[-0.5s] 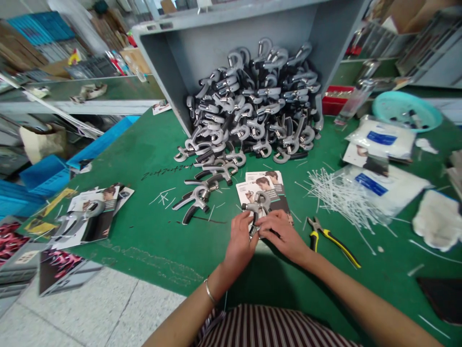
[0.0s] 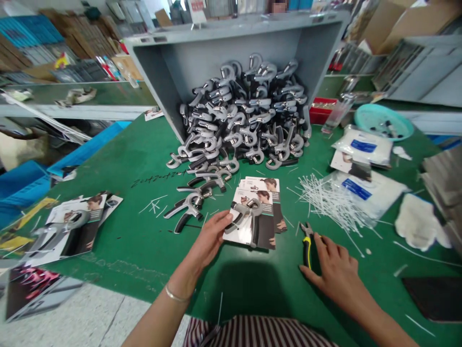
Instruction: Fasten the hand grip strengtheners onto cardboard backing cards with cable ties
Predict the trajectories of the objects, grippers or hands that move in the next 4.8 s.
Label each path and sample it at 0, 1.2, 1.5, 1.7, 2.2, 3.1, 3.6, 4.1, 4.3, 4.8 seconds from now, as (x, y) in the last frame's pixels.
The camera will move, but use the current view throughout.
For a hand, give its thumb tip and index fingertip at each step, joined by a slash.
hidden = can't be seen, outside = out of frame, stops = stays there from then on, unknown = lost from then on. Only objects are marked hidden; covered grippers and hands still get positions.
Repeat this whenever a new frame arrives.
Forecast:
gray and black hand grip strengthener: (245, 213) (258, 232) (256, 229) (257, 226) (249, 193) (250, 198) (143, 194) (49, 235) stops
printed cardboard backing card: (250, 221) (262, 223) (260, 224) (256, 231) (253, 192) (255, 200) (147, 194) (58, 234) stops
yellow and black cutting pliers: (310, 249) (290, 272) (284, 265) (280, 257) (264, 257) (264, 257) (284, 250) (300, 245) stops
gray and black hand grip strengthener: (188, 205) (188, 205) (188, 205) (188, 205) (188, 205) (188, 205) (188, 205) (188, 205) (193, 202) (177, 202)
left hand: (236, 218)/(238, 214) (251, 247)/(248, 234) (249, 242)/(245, 231) (249, 237)/(247, 229) (245, 208)/(243, 198) (247, 212)/(247, 203) (115, 216)/(115, 208) (150, 217)/(151, 211) (201, 214)/(199, 211) (230, 211)/(226, 207)
right hand: (303, 257)/(314, 231) (292, 271)/(273, 266) (278, 267)/(275, 272) (276, 260)/(276, 262) (269, 258)/(246, 255) (267, 252)/(257, 262) unknown

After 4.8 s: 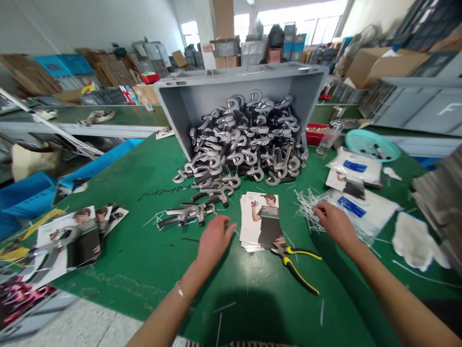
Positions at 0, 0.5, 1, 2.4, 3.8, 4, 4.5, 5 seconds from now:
printed cardboard backing card: (262, 220) (256, 216) (254, 249) (255, 259) (252, 265) (251, 264) (246, 259) (241, 257)
white cable tie: hidden (272, 240) (282, 225) (260, 251) (255, 258) (253, 255) (250, 255) (248, 254)
left hand: (231, 226)/(228, 222) (241, 223)/(234, 226) (242, 257)/(244, 243) (242, 267)/(244, 256) unknown
right hand: (313, 210)/(313, 214) (279, 252)/(279, 257) (278, 230)/(279, 232) (259, 251)/(257, 252) (258, 259)/(256, 260) (257, 257)/(252, 255) (254, 256)/(252, 256) (251, 256)/(249, 258)

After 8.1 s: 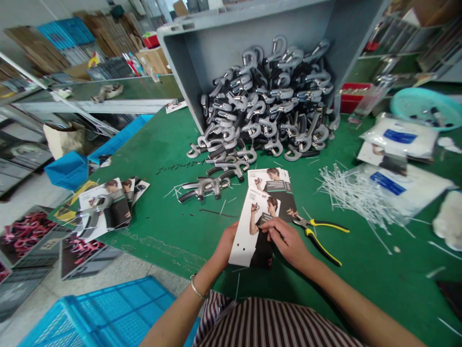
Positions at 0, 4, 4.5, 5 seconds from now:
printed cardboard backing card: (255, 228) (272, 223) stops
left hand: (250, 234)/(254, 231) (254, 244)/(255, 237) unknown
right hand: (270, 229)/(262, 230) outside (221, 282)/(221, 254) (218, 298)/(213, 295)

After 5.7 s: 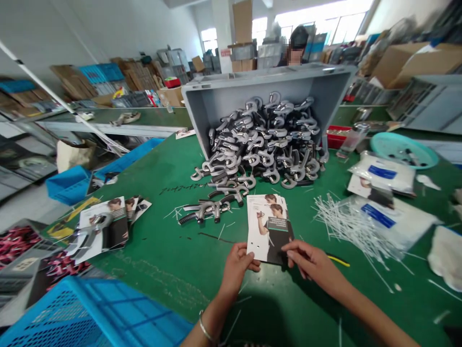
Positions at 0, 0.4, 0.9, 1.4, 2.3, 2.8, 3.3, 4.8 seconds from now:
printed cardboard backing card: (269, 237) (269, 236) (270, 236) (258, 239) (255, 242) (254, 251) (263, 244) (274, 286)
white cable tie: hidden hidden (332, 210) (323, 232) (276, 253) (242, 223) (287, 226) (273, 247)
left hand: (253, 250)/(248, 247) (255, 252)/(250, 247) (258, 254)/(252, 247) (236, 239)/(234, 235) (263, 269)/(265, 277) (230, 255)/(227, 251) (245, 237)/(247, 233) (241, 267)/(246, 270)
right hand: (286, 252)/(280, 252) (302, 229)/(299, 231) (333, 213)/(331, 216) (318, 217)/(315, 225) (269, 266)/(266, 264) (241, 215)/(245, 221) (272, 228)/(271, 230) (260, 243)/(261, 245)

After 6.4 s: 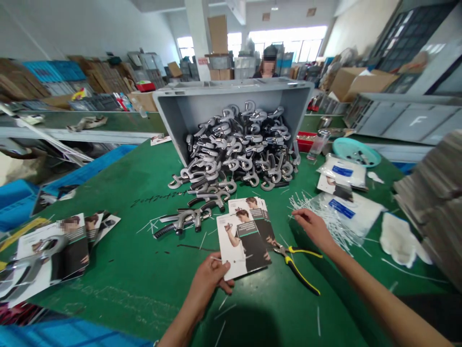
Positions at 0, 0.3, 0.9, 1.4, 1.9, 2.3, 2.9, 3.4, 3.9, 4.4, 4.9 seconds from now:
printed cardboard backing card: (243, 243) (252, 242) (248, 235) (249, 239) stops
gray and black hand grip strengthener: (212, 199) (212, 199) (211, 194) (248, 213) (248, 234) (248, 236) (250, 232) stops
white cable tie: (242, 259) (254, 260) (249, 251) (250, 253) hidden hidden hidden hidden hidden hidden hidden
left hand: (232, 259)/(228, 254) (244, 258)/(238, 253) (241, 251)/(235, 245) (226, 245)/(224, 235) (237, 237)/(239, 230) (241, 225)/(249, 224) (251, 229)/(253, 226) stops
right hand: (295, 216)/(290, 215) (243, 203)/(238, 204) (210, 192)/(209, 190) (258, 204)/(259, 204) (264, 238)/(263, 233) (259, 246)/(255, 245) (255, 230)/(256, 235) (253, 236)/(254, 240) stops

